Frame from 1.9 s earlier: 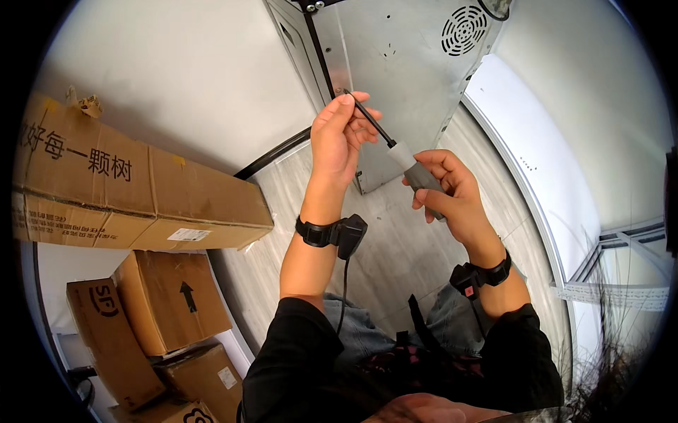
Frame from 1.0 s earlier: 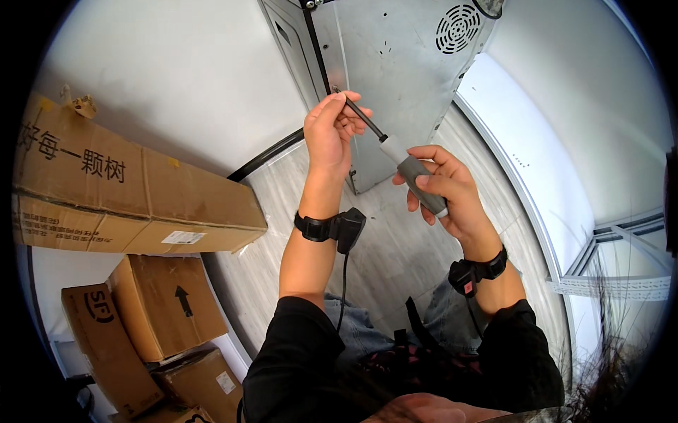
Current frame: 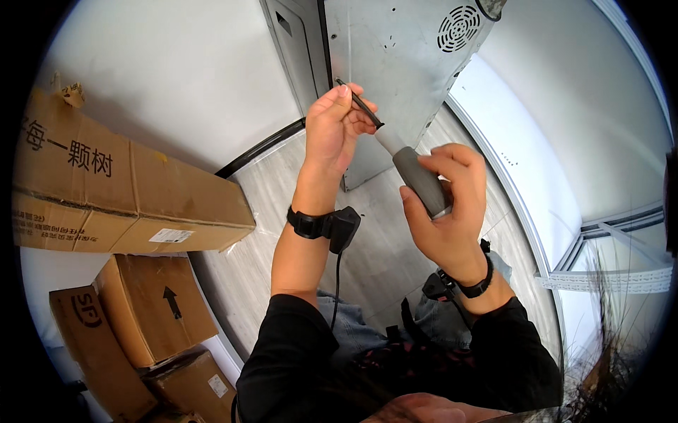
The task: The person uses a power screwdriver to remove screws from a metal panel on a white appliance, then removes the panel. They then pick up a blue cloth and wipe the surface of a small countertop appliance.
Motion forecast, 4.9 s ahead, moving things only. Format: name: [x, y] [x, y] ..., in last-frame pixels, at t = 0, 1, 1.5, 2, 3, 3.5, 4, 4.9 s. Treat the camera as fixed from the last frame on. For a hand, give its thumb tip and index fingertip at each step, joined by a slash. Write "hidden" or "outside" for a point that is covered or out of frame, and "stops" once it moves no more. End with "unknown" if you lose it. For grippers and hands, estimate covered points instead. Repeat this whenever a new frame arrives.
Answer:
gray-handled screwdriver: [394, 144] [386, 156] [385, 156] [378, 158] [376, 160] [378, 161] [386, 159] [443, 166]
left hand: [343, 87]/[359, 92] [362, 89]/[365, 119] [361, 95]/[362, 116] [357, 99]/[356, 115] [354, 96]/[360, 114] [355, 92]/[362, 108] [338, 82]/[367, 93] [398, 109]/[408, 121]
right hand: [413, 191]/[422, 163] [390, 204]/[423, 171] [392, 201]/[407, 173] [385, 201]/[392, 174] [377, 196]/[388, 162] [378, 194]/[389, 161] [391, 191]/[398, 158] [452, 193]/[454, 169]

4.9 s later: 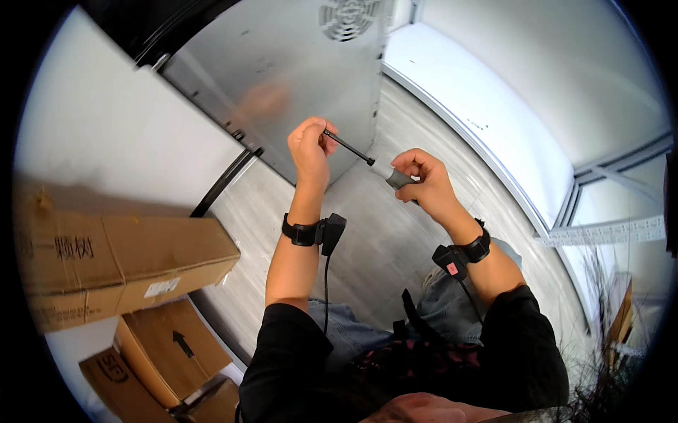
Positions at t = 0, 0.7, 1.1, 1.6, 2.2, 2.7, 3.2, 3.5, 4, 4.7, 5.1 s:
gray-handled screwdriver: [381, 168] [455, 134] [469, 134] [509, 166] [502, 163] [474, 139] [384, 160] [356, 183] [317, 183] [310, 185] [309, 185]
small metal screw: hidden hidden [446, 107] [489, 137] [494, 132] [500, 128] hidden hidden hidden hidden hidden
left hand: [317, 122]/[331, 131] [417, 106]/[421, 106] [425, 108]/[428, 107] [479, 142]/[478, 141] [477, 144]/[480, 141] [445, 118]/[450, 123] [340, 141]/[348, 141] [302, 166]/[314, 166] [255, 155]/[271, 146] [256, 152]/[271, 138] [255, 151]/[271, 138]
right hand: [399, 193]/[395, 167] [465, 147]/[462, 140] [477, 147]/[476, 140] [514, 178]/[516, 172] [507, 176]/[508, 170] [483, 154]/[483, 145] [406, 167]/[399, 155] [382, 194]/[371, 178] [344, 207]/[340, 186] [330, 212]/[331, 192] [328, 211]/[329, 192]

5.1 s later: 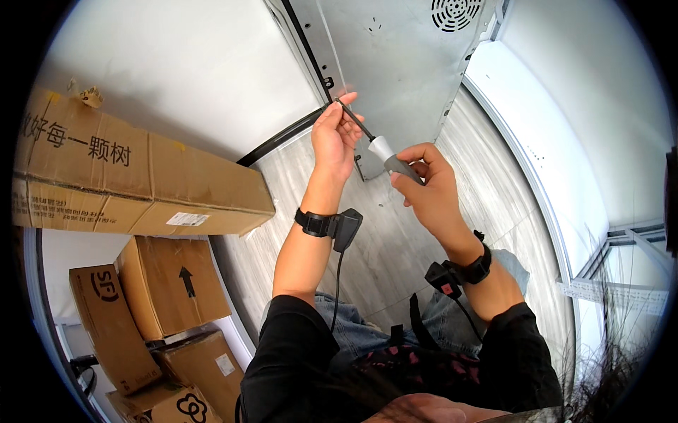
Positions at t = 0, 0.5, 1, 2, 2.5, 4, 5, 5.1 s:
left hand: [336, 104]/[354, 96] [346, 102]/[356, 111] [349, 104]/[359, 112] [349, 103]/[357, 114] [350, 104]/[360, 112] [351, 106]/[359, 101] stops
right hand: [396, 177]/[401, 161] [389, 189]/[388, 171] [390, 191]/[386, 168] [381, 188]/[390, 154] [379, 188]/[389, 153] [372, 190]/[381, 160] [379, 197]/[380, 155] [379, 195]/[381, 155]

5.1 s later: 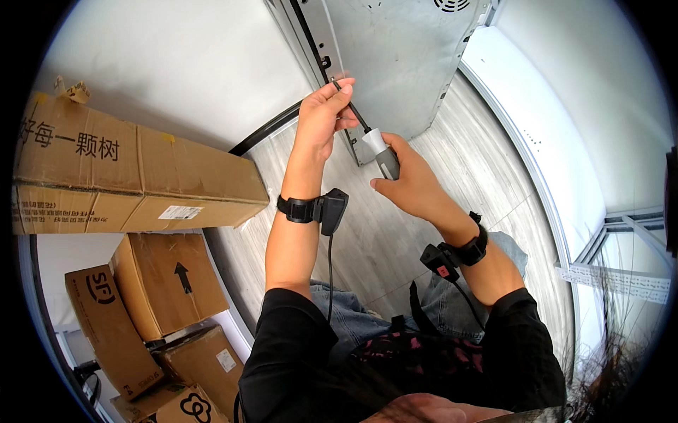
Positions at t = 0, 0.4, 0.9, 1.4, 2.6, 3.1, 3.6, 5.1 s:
gray-handled screwdriver: [374, 141] [367, 145] [371, 144] [391, 148] [537, 158] [562, 184] [544, 159] [374, 152]
small metal screw: [333, 79] [333, 79] [334, 80] hidden hidden [527, 148] hidden hidden
left hand: [347, 87]/[354, 84] [342, 87]/[352, 82] [330, 81]/[352, 81] [341, 85]/[357, 87] [501, 121]/[502, 124] [522, 151]/[521, 149] [513, 142]/[512, 142] [342, 114]/[353, 107]
right hand: [378, 178]/[378, 137] [374, 183]/[374, 151] [372, 182]/[379, 155] [399, 185]/[402, 159] [543, 173]/[542, 167] [563, 198]/[565, 194] [547, 175]/[548, 169] [385, 171]/[386, 163]

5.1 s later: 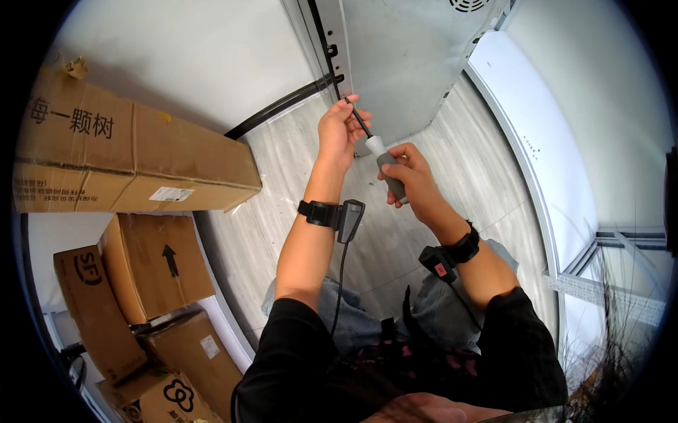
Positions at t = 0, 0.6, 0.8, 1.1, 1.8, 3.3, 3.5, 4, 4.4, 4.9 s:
right hand: [387, 166]/[388, 158] [390, 160]/[390, 155] [380, 170]/[390, 152] [370, 182]/[376, 163] [367, 190]/[369, 166] [371, 186]/[375, 161] [374, 184]/[376, 163] [371, 188]/[375, 165] [371, 187]/[374, 165] [372, 184]/[372, 171]

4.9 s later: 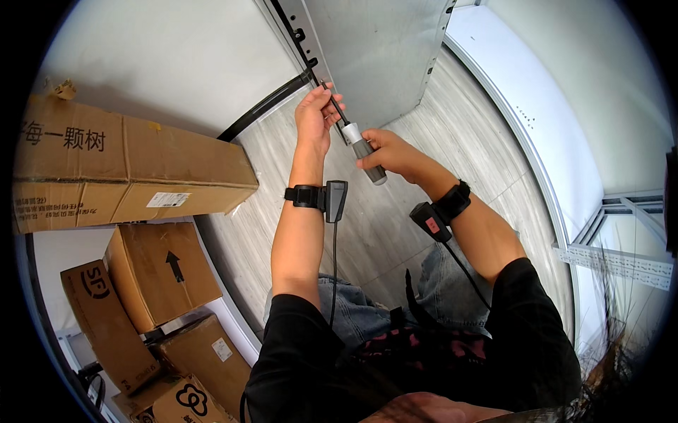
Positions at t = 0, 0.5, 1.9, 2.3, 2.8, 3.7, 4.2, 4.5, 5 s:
gray-handled screwdriver: [352, 133] [353, 134] [422, 127] [495, 116] [516, 113] [541, 161] [429, 114] [385, 140] [369, 155]
small metal screw: [322, 82] [322, 82] [384, 87] [465, 73] [492, 97] hidden hidden hidden hidden
left hand: [326, 91]/[331, 85] [331, 89]/[333, 86] [377, 86]/[382, 87] [457, 70]/[460, 72] [488, 94]/[489, 96] [511, 107]/[510, 106] [404, 90]/[415, 90] [341, 119]/[351, 116] [339, 123]/[347, 117]
right hand: [359, 165]/[358, 153] [355, 167]/[356, 149] [429, 151]/[429, 136] [499, 133]/[499, 123] [514, 125]/[515, 123] [537, 169]/[538, 170] [436, 132]/[434, 130] [403, 155]/[401, 153] [378, 173]/[379, 166]

